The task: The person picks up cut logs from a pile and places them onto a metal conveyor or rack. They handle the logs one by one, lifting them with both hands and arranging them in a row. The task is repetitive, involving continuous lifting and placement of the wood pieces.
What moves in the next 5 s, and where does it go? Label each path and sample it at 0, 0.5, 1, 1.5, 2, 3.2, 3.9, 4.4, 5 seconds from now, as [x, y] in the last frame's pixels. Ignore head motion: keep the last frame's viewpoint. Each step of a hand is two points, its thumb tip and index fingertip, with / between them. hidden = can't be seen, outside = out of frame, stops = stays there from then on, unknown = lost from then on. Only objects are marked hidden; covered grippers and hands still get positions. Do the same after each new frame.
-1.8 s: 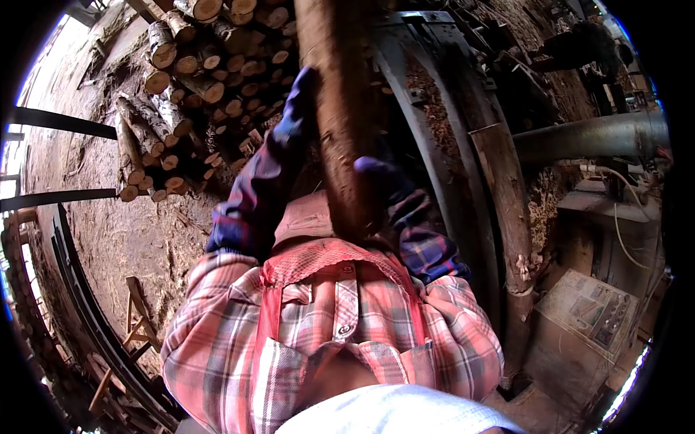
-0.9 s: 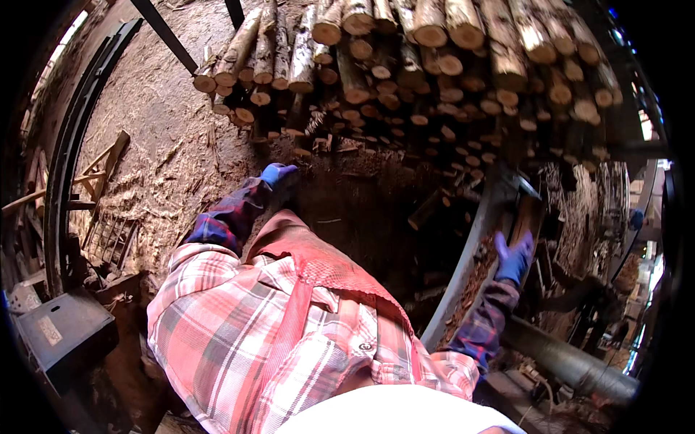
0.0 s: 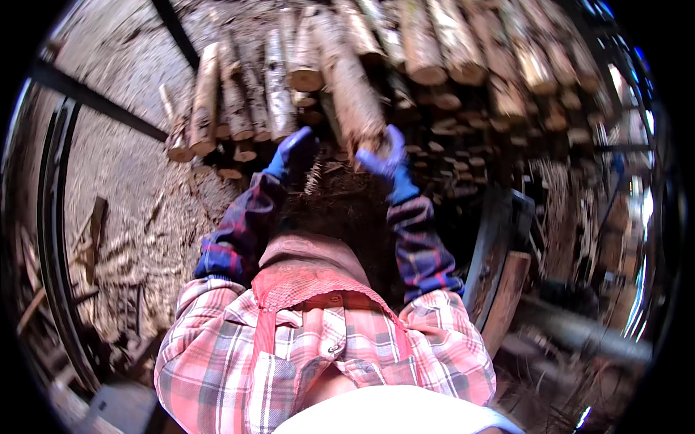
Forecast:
rough bark log: [347, 87] [445, 247] [508, 308] [510, 308] [506, 265] [495, 324] [495, 324] [495, 324] hidden
slender brown log: hidden hidden hidden hidden hidden [343, 74] [377, 224] [492, 316] [524, 285]
left hand: [317, 143]/[317, 142] [416, 229]/[430, 210] [508, 268]/[507, 264] [511, 278]/[515, 265] [445, 243]/[441, 231] [305, 98]/[299, 81] [314, 198]/[328, 196] [450, 251]/[456, 241] [412, 240]/[409, 230]
right hand: [358, 154]/[388, 126] [424, 299]/[438, 265] [465, 344]/[489, 315] [478, 315]/[495, 289] [487, 290]/[514, 277] [392, 227]/[416, 211] [362, 222]/[355, 206] [444, 305]/[450, 276] [496, 285]/[523, 269]

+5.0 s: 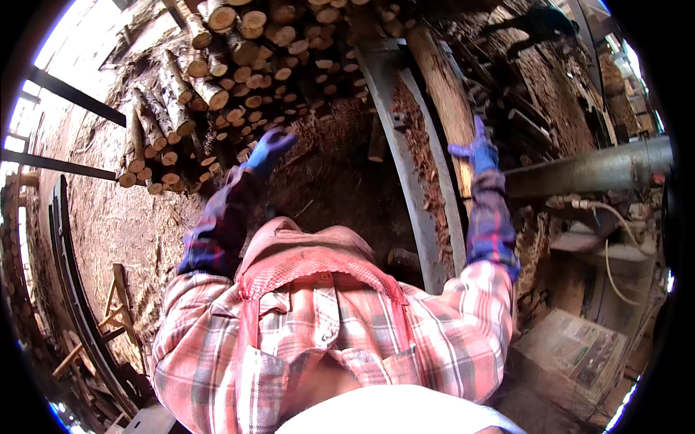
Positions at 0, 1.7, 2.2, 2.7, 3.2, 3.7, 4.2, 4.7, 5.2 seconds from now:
slender brown log: [448, 103] outside outside outside outside outside hidden hidden hidden
pale debarked log: hidden outside outside [270, 19] [370, 85] [484, 105] [471, 157] [486, 164] [495, 297]
left hand: [292, 140]/[293, 135] [223, 57]/[228, 51] [227, 53]/[233, 52] [258, 39]/[272, 42] [357, 59]/[365, 64] [414, 79]/[424, 68] [305, 113]/[305, 106] [269, 77]/[261, 68] [334, 89]/[336, 80]
right hand: [453, 147]/[480, 115] [234, 29]/outside [236, 17]/[238, 26] [288, 101]/[291, 91] [304, 118]/[315, 106] [419, 127]/[443, 107] [470, 217]/[497, 182] [453, 216]/[484, 199] [356, 240]/[399, 246]

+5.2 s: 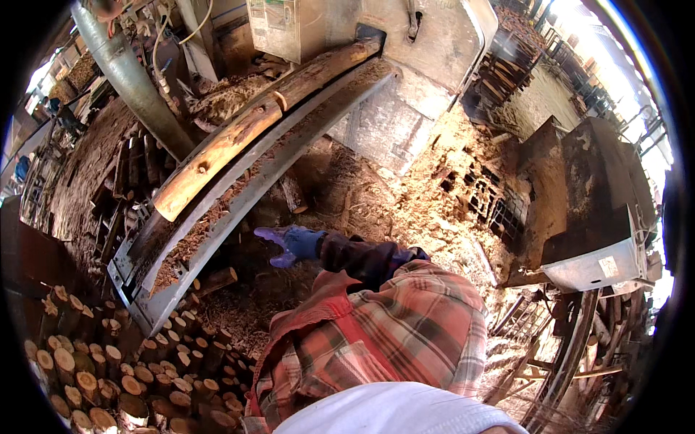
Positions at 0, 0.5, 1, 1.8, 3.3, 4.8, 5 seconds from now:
brown bark log: hidden hidden [224, 353] [168, 219] hidden hidden hidden
rough bark log: hidden hidden hidden hidden [67, 306] [179, 207] [179, 207]
left hand: [192, 348]/[185, 350] [243, 401]/[237, 400] [256, 335]/[248, 341] [253, 293]/[237, 311] [96, 395]/[93, 386] [249, 357]/[252, 352] [246, 374]/[247, 370]
right hand: [276, 263]/[260, 229] [241, 347]/[211, 332] [224, 342]/[232, 353] [195, 200]/[159, 192] [86, 322]/[60, 300] [89, 285]/[73, 278] [42, 347]/[29, 323]

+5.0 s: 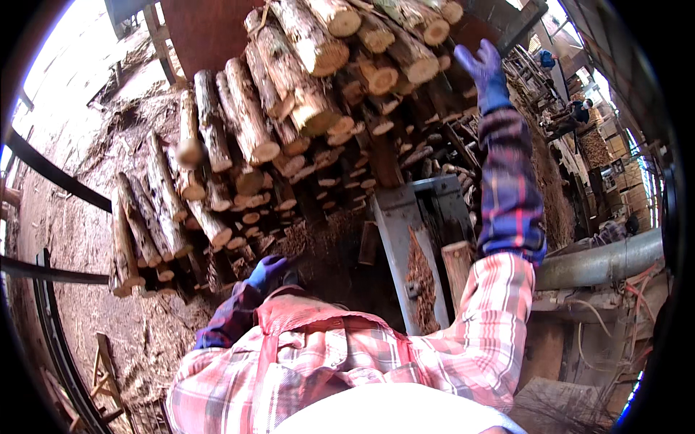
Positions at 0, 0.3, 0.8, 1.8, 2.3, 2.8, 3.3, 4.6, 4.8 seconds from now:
patchy bark log: [434, 5] outside [451, 7] [504, 322] [462, 285] hidden hidden hidden hidden
thin reddish log: [329, 11] [329, 11] [329, 11] [329, 11] [329, 11] [329, 11] [361, 15] [493, 276] [482, 249]
left hand: [284, 263]/[287, 263] [227, 254]/[231, 256] [350, 108]/[360, 97] [494, 295]/[501, 260] [309, 293]/[307, 285] [290, 277]/[291, 276] [229, 263]/[233, 262] [481, 299]/[495, 279] [420, 292]/[424, 279]
right hand: [458, 49]/[481, 45] outside/[457, 3] [463, 45]/[489, 3] [485, 331]/[504, 286] [458, 325]/[483, 295] [378, 148]/[401, 103] [331, 33]/[354, 9] [470, 312]/[504, 289] [467, 292]/[496, 267]

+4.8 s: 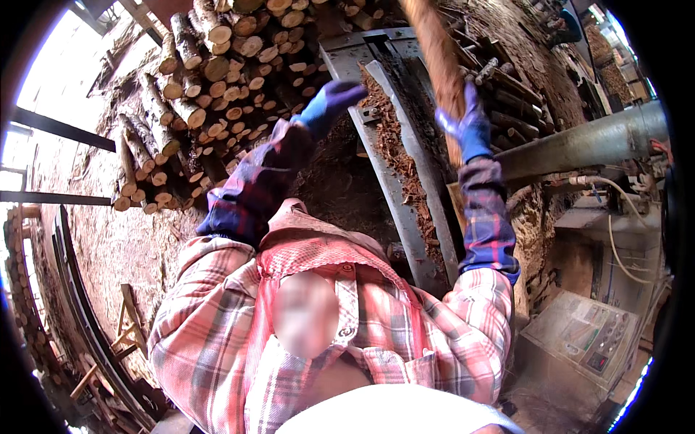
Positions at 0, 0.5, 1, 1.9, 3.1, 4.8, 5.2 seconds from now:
thin reddish log: [443, 71] [432, 122] [437, 139] [450, 190] hidden hidden hidden
log with peeling bark: outside outside outside [327, 100] [434, 102] [468, 204] [468, 204]
thick rough log: outside outside outside outside outside [383, 114] [568, 57]
left hand: [359, 96]/[366, 89] [263, 139]/[264, 148] [225, 118]/[231, 120] [303, 50]/[327, 49] [248, 180]/[249, 185] [340, 111]/[355, 108] [375, 86]/[384, 74]
right hand: [436, 115]/[465, 87] [440, 141]/[452, 113] outside [335, 162]/[360, 121] [436, 138]/[457, 104] [331, 225]/[370, 185] [513, 69]/[520, 69]

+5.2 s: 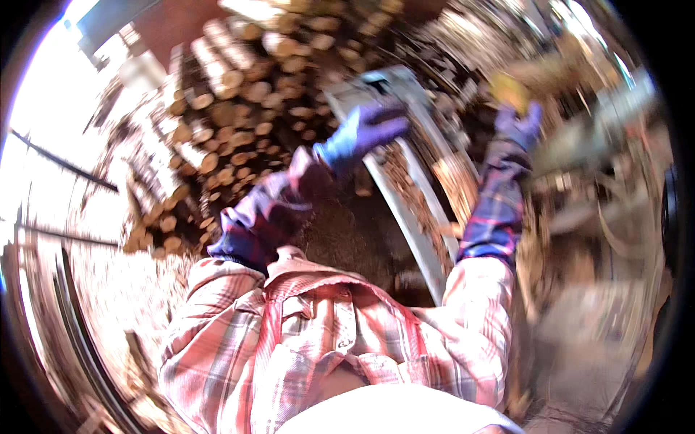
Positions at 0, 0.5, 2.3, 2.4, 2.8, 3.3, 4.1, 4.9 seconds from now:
slender pale log: hidden outside [458, 202] [460, 207] [426, 195] [426, 195] hidden hidden
reddish bark log: hidden hidden hidden hidden [188, 77] [220, 139] [437, 141] [413, 138]
left hand: [400, 130]/[403, 118] [212, 173]/[220, 172] [311, 203]/[311, 202] [298, 193]/[297, 192] [212, 107]/[182, 107] [227, 187]/[221, 180] [393, 101]/[414, 94] [281, 171]/[284, 173]
right hand: [501, 100]/[506, 99] outside [484, 227]/[473, 227] [482, 228]/[480, 222] [327, 135]/[335, 115] [234, 149]/[228, 162] [435, 176]/[450, 143] [364, 45]/[378, 15]

